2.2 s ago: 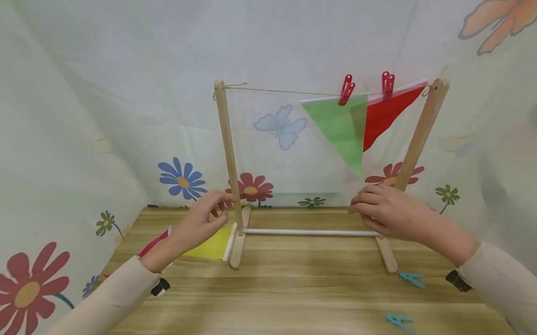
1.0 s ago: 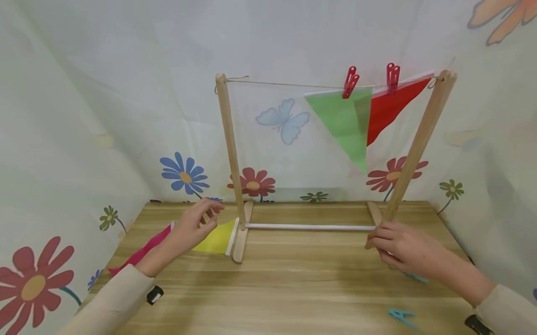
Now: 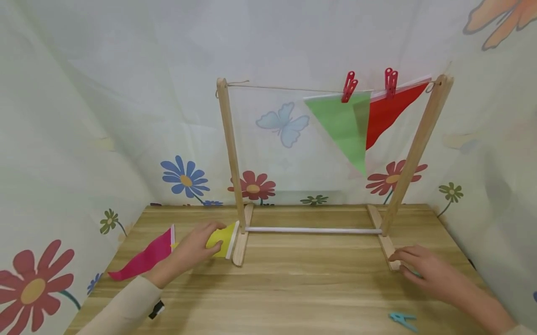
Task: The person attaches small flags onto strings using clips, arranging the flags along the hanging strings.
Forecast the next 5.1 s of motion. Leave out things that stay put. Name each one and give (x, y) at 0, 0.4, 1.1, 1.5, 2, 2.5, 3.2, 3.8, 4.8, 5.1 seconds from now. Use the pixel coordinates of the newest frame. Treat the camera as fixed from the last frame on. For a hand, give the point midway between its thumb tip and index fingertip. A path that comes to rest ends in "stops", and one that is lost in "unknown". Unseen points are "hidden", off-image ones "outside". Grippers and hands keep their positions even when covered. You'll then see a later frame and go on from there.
yellow triangular flag: (219, 239) (219, 239) (211, 239) (210, 239) (209, 239) (208, 238) (203, 243) (199, 242) (216, 227) (214, 228)
left hand: (221, 233) (224, 241) (221, 256) (221, 255) (220, 251) (223, 247) (227, 240) (226, 239) (217, 226) (217, 225)
right hand: (384, 262) (395, 264) (403, 277) (410, 275) (414, 276) (414, 275) (413, 274) (413, 276) (413, 269) (408, 268)

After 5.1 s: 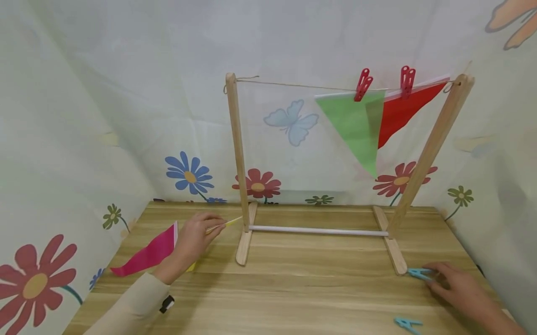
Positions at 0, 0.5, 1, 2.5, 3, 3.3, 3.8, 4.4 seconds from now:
yellow triangular flag: (220, 227) (217, 230) (222, 223) (239, 219) (249, 219) (255, 214) (262, 211) (267, 207)
light blue clothespin: (420, 274) (420, 268) (416, 264) (394, 247) (385, 237) (382, 228) (375, 218) (373, 210)
left hand: (221, 224) (220, 220) (220, 218) (240, 211) (250, 209) (254, 207) (258, 205) (265, 201)
right hand: (415, 272) (413, 267) (409, 265) (386, 246) (378, 238) (379, 229) (369, 220) (368, 211)

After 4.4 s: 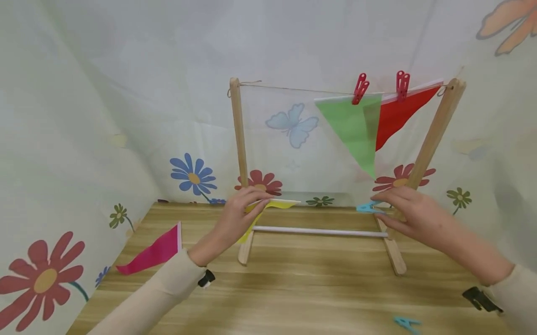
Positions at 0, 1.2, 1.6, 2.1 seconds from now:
yellow triangular flag: (268, 207) (275, 189) (278, 171) (279, 155)
light blue clothespin: (370, 208) (359, 185) (349, 171) (347, 146)
left hand: (267, 200) (271, 177) (275, 160) (276, 143)
right hand: (366, 209) (355, 185) (345, 172) (347, 153)

